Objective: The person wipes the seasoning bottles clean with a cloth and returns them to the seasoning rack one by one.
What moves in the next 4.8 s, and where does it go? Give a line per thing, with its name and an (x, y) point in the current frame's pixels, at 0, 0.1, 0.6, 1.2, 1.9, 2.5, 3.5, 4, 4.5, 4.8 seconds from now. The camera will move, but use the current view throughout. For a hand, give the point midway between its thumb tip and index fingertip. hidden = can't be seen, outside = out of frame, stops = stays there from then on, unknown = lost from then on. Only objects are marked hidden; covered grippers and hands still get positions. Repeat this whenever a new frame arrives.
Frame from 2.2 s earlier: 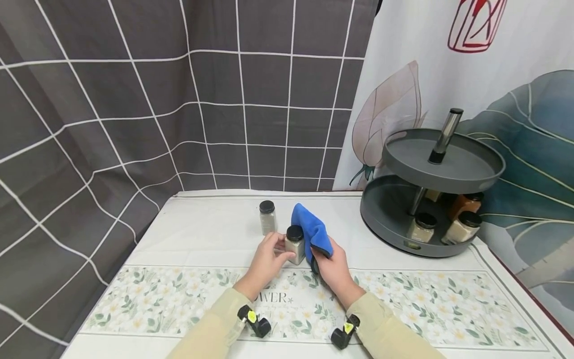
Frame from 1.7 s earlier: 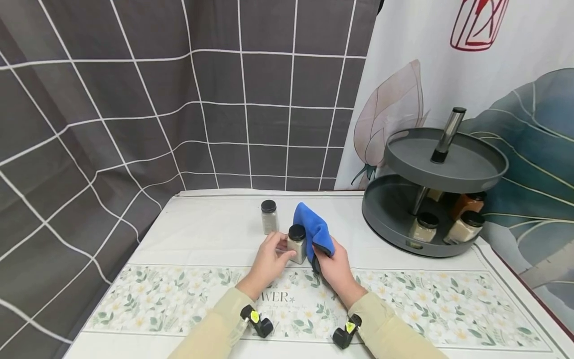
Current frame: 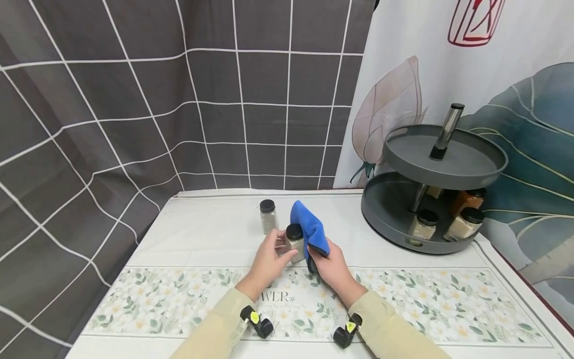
glass seasoning bottle with black lid: (295, 242) (295, 243) (296, 243) (294, 244) (295, 242) (293, 242) (265, 199) (261, 200) (266, 205) (266, 205)
blue cleaning cloth: (309, 228) (310, 229) (312, 228) (311, 229) (313, 227) (307, 229) (309, 212) (309, 221) (314, 225) (311, 228)
left hand: (297, 244) (297, 244) (295, 245) (299, 242) (298, 245) (297, 245) (272, 194) (267, 196) (276, 203) (278, 205)
right hand: (314, 241) (314, 241) (316, 241) (315, 240) (314, 240) (310, 243) (310, 209) (316, 210) (321, 208) (320, 206)

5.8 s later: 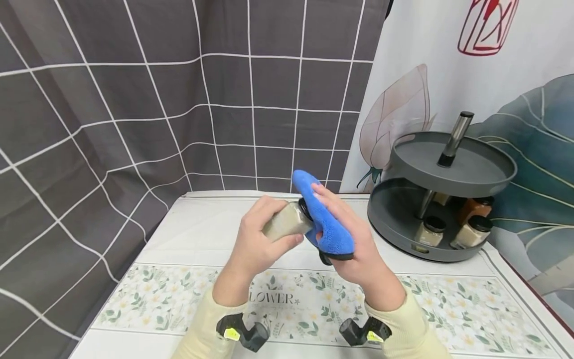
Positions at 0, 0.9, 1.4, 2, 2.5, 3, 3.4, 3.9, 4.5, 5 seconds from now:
glass seasoning bottle with black lid: (290, 220) (295, 226) (285, 231) (286, 212) (291, 210) (310, 224) (382, 189) (394, 205) (398, 212) (422, 227)
blue cleaning cloth: (325, 219) (323, 226) (315, 231) (367, 209) (338, 244) stops
left hand: (300, 222) (303, 225) (301, 234) (291, 211) (296, 218) (312, 231) (282, 228) (250, 236) (244, 238) (251, 232)
right hand: (321, 214) (320, 209) (310, 232) (355, 207) (314, 246) (308, 222) (377, 189) (396, 205) (403, 212) (425, 224)

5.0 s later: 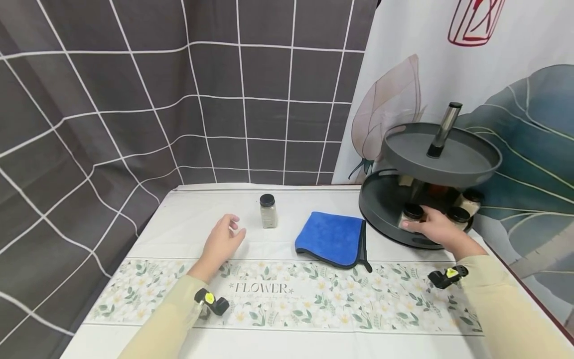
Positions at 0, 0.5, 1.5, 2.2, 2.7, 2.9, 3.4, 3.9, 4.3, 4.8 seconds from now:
glass seasoning bottle with black lid: (268, 210) (268, 210) (287, 236) (279, 230) (278, 231) (285, 236) (284, 235) (283, 236) (284, 234) (287, 233)
blue cleaning cloth: (332, 238) (332, 238) (310, 228) (302, 231) (298, 232) (305, 226) (305, 227) (303, 225) (308, 222) (307, 223)
left hand: (245, 225) (262, 206) (294, 232) (287, 226) (289, 228) (293, 230) (294, 236) (295, 239) (296, 233) (298, 234)
right hand: (415, 214) (377, 219) (312, 233) (303, 238) (305, 238) (306, 238) (306, 236) (308, 238) (313, 234) (313, 234)

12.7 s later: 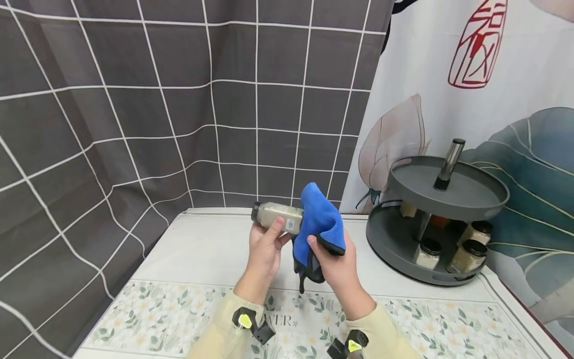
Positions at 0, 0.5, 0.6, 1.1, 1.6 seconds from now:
glass seasoning bottle with black lid: (278, 216) (285, 217) (282, 215) (283, 219) (289, 231)
blue cleaning cloth: (318, 227) (331, 223) (325, 228) (343, 212) (325, 230)
left hand: (282, 211) (285, 212) (284, 212) (293, 221) (304, 233)
right hand: (321, 229) (332, 223) (328, 227) (348, 211) (322, 225)

